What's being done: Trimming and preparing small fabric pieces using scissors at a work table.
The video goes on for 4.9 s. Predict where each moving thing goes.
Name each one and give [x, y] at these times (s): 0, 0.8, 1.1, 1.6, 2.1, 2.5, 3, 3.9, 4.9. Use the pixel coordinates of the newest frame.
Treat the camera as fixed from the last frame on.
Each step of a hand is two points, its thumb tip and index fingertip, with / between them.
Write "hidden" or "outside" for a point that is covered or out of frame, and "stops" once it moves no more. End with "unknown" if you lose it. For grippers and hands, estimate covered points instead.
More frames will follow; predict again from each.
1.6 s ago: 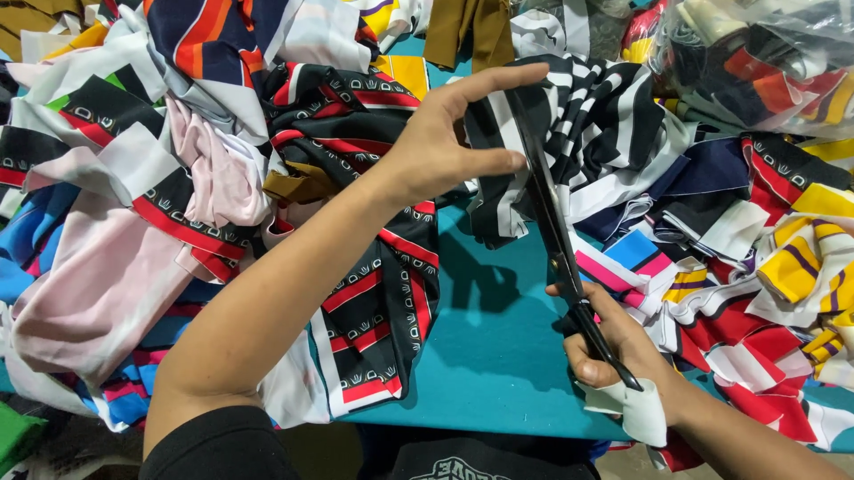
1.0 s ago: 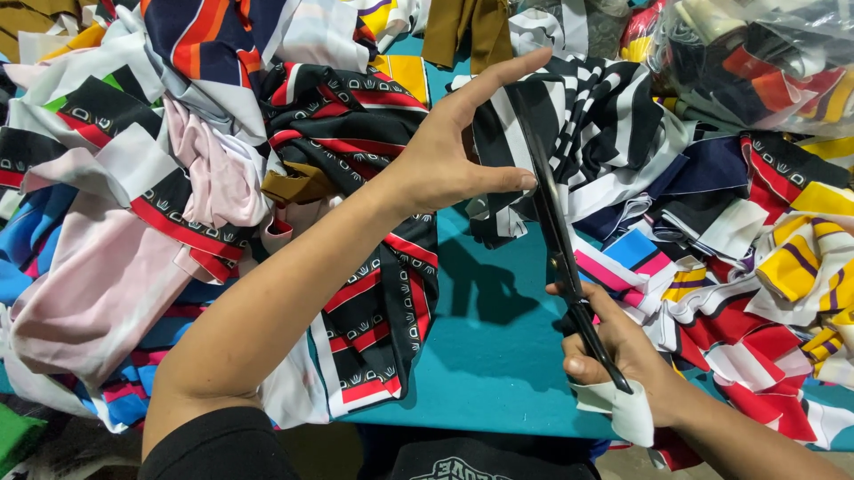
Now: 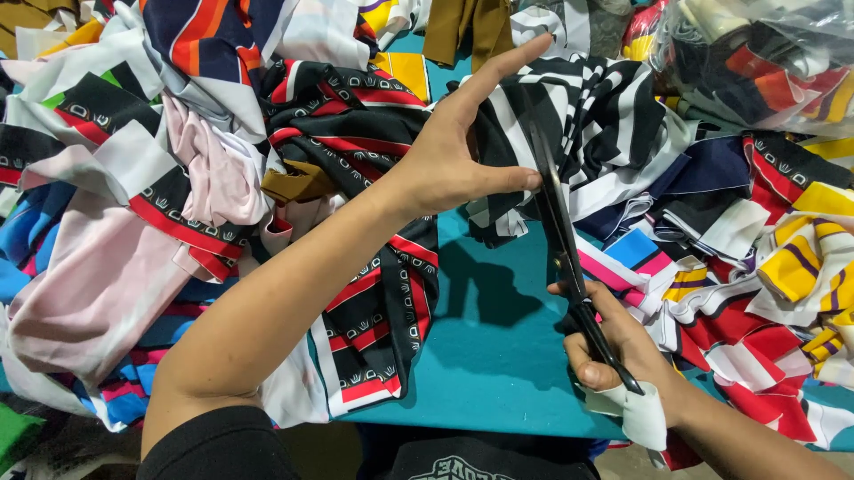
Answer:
left hand: [537, 176]/[536, 50] [521, 133]/[534, 72] [530, 168]/[542, 67] [535, 182]/[536, 54] [527, 147]/[539, 56] [539, 172]/[552, 65] [542, 174]/[537, 48] [533, 148]/[546, 64] [539, 191]/[537, 53]

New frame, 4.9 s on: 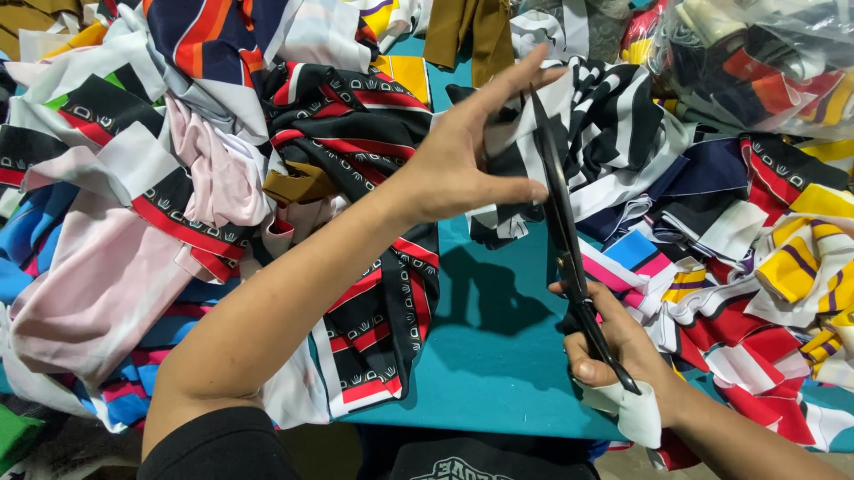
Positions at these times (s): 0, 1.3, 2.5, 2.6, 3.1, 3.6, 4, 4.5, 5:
large black scissors: [566, 247] [551, 222] [551, 88] [541, 96] [672, 86] [538, 89] [527, 99] [553, 104] [531, 206]
black and white striped fabric: [574, 133] [563, 133] [539, 133] [530, 137] [562, 130] [579, 103] [574, 106] [531, 125] [552, 129]
left hand: [540, 192]/[538, 55] [469, 78]/[479, 85] [487, 120]/[492, 108] [492, 123]/[490, 115] [498, 133]/[493, 95] [485, 116]/[471, 98] [456, 160]/[488, 175] [448, 181]/[469, 164] [416, 134]/[419, 105]
right hand: [574, 366]/[551, 288] [590, 358]/[555, 241] [536, 181]/[577, 104] [547, 183]/[573, 115] [598, 150]/[682, 70] [518, 183]/[556, 106] [513, 196]/[543, 115] [554, 204]/[542, 137] [603, 287]/[543, 235]

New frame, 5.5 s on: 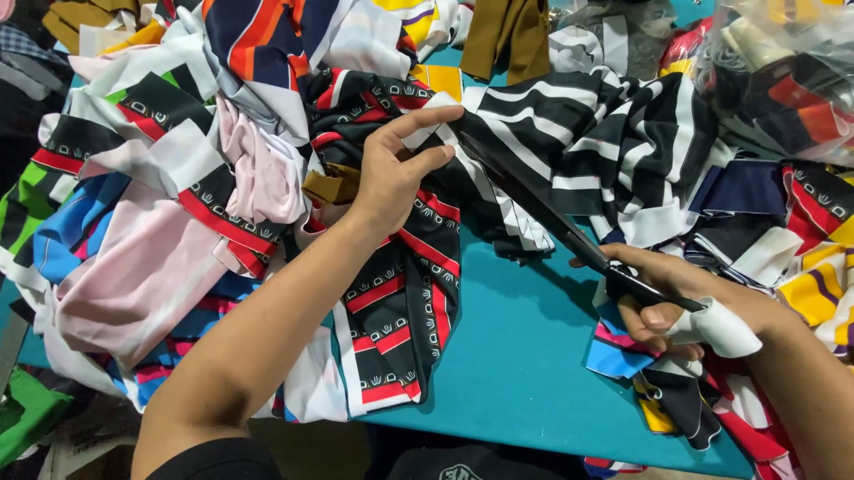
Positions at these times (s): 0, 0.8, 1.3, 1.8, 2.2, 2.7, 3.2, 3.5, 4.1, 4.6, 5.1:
large black scissors: [570, 235] [577, 233] [577, 222] [576, 223] [570, 226] [577, 220] [575, 221] [571, 216] [618, 174] [612, 180] [612, 180]
black and white striped fabric: [594, 144] [617, 144] [619, 142] [624, 143] [623, 145] [623, 144] [622, 143] [623, 141] [612, 131] stops
black strip with white edges: hidden hidden hidden hidden hidden hidden hidden hidden [558, 219] [565, 234] [565, 243]
left hand: [453, 150]/[456, 110] [517, 164]/[506, 72] [521, 104]/[521, 117] [518, 102]/[538, 116] [519, 103]/[545, 111] [534, 115]/[550, 132] [544, 117]/[559, 132] [550, 121]/[560, 144] [575, 229]/[557, 230] [576, 247]/[554, 246] [578, 256]/[562, 252]
right hand: [647, 317]/[588, 253] [629, 325]/[572, 255] [617, 325]/[567, 252] [600, 333]/[562, 257] [574, 324]/[557, 260] [583, 327]/[558, 265] [575, 320]/[558, 266] [568, 315]/[555, 264] [662, 251]/[668, 179] [667, 226]/[689, 196] [661, 270]/[654, 238]

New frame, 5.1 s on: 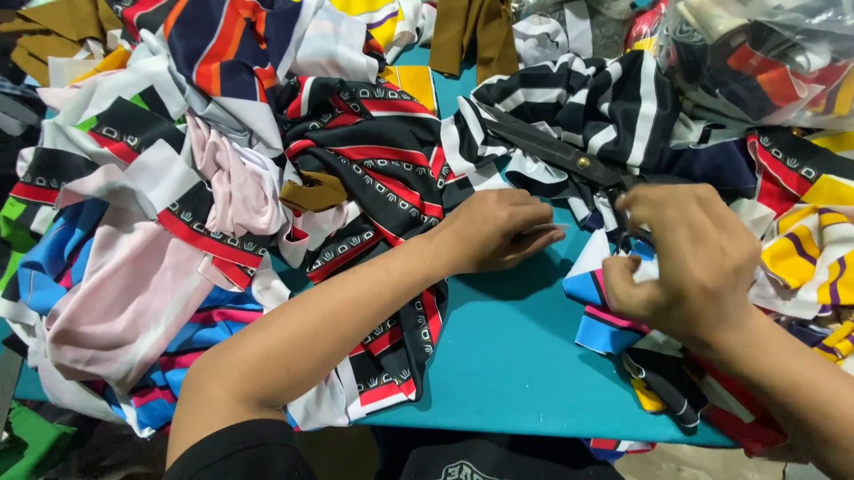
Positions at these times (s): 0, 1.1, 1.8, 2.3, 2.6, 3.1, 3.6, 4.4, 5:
black strip with white edges: [547, 229] [555, 242] [573, 255] [580, 257] [578, 253] [583, 252] [571, 243] [571, 243] [584, 268]
left hand: [559, 240]/[543, 238] [481, 182]/[472, 174] [537, 259]/[550, 242] [546, 251]/[547, 241] [553, 249]/[560, 226] [569, 253]/[560, 228] [597, 383]/[574, 316] [593, 339]/[565, 308] [579, 307]/[576, 259]
right hand: [639, 247]/[628, 215] [604, 283]/[628, 247] [613, 262]/[606, 229] [633, 262]/[612, 259] [605, 253]/[572, 270] [571, 258]/[594, 196] [544, 333]/[531, 268] [535, 309]/[538, 266] [636, 237]/[636, 204]

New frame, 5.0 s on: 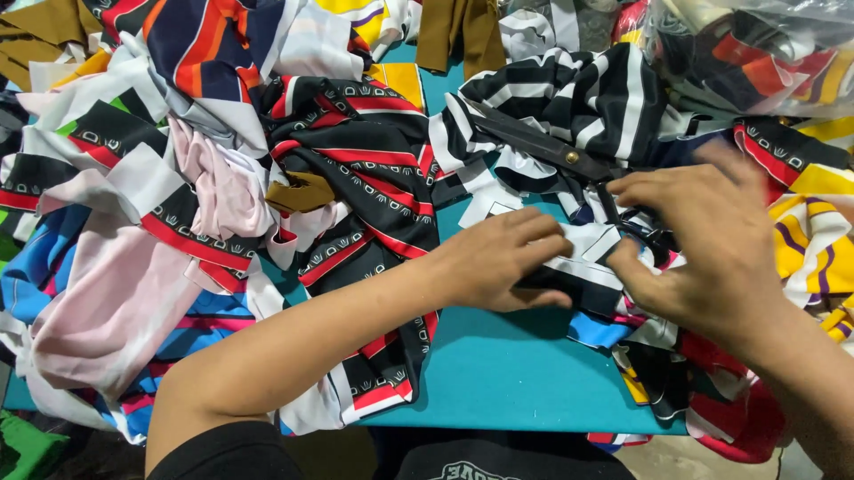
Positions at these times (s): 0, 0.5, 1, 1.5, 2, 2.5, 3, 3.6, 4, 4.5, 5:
black strip with white edges: [574, 264] [567, 246] [542, 206] [572, 267] [578, 299] [537, 189] [555, 266] [533, 288] [534, 262] [537, 248] [520, 236]
left hand: [569, 304]/[565, 255] [544, 234]/[555, 226] [446, 132]/[462, 131] [554, 245]/[567, 226] [584, 283]/[584, 287] [456, 128]/[462, 123] [551, 304]/[585, 199] [517, 269]/[507, 265] [512, 248]/[513, 215] [520, 232]/[524, 223] [516, 202]/[536, 191]
right hand: [623, 232]/[622, 199] [580, 239]/[586, 218] [611, 262]/[581, 242] [615, 300]/[564, 259] [548, 317]/[554, 332] [622, 259]/[593, 252] [594, 272]/[578, 276] [575, 287]/[560, 280] [560, 270]/[546, 258] [576, 263]/[568, 235] [596, 224]/[586, 218]

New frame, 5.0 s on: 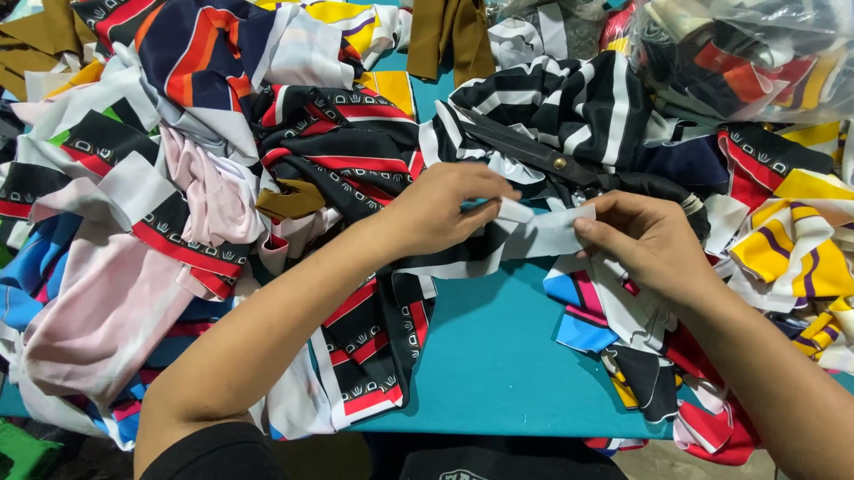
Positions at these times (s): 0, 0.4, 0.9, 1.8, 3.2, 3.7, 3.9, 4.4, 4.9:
black strip with white edges: [507, 240] [546, 251] [542, 253] [544, 254] [550, 179] [543, 146] [543, 155] [547, 198] [561, 209]
left hand: [502, 207]/[522, 196] [540, 240]/[550, 243] [544, 240]/[531, 250] [545, 237]/[548, 231] [429, 178]/[410, 195] [422, 129]/[408, 128] [425, 135]/[415, 134] [420, 222]/[433, 199] [488, 168]/[496, 151]
right hand: [581, 228]/[572, 222] [558, 237]/[551, 227] [560, 242]/[546, 243] [560, 252]/[547, 238] [697, 152]/[690, 154] [694, 151]/[684, 156] [694, 151]/[684, 157] [695, 157]/[684, 158] [694, 161]/[683, 162]

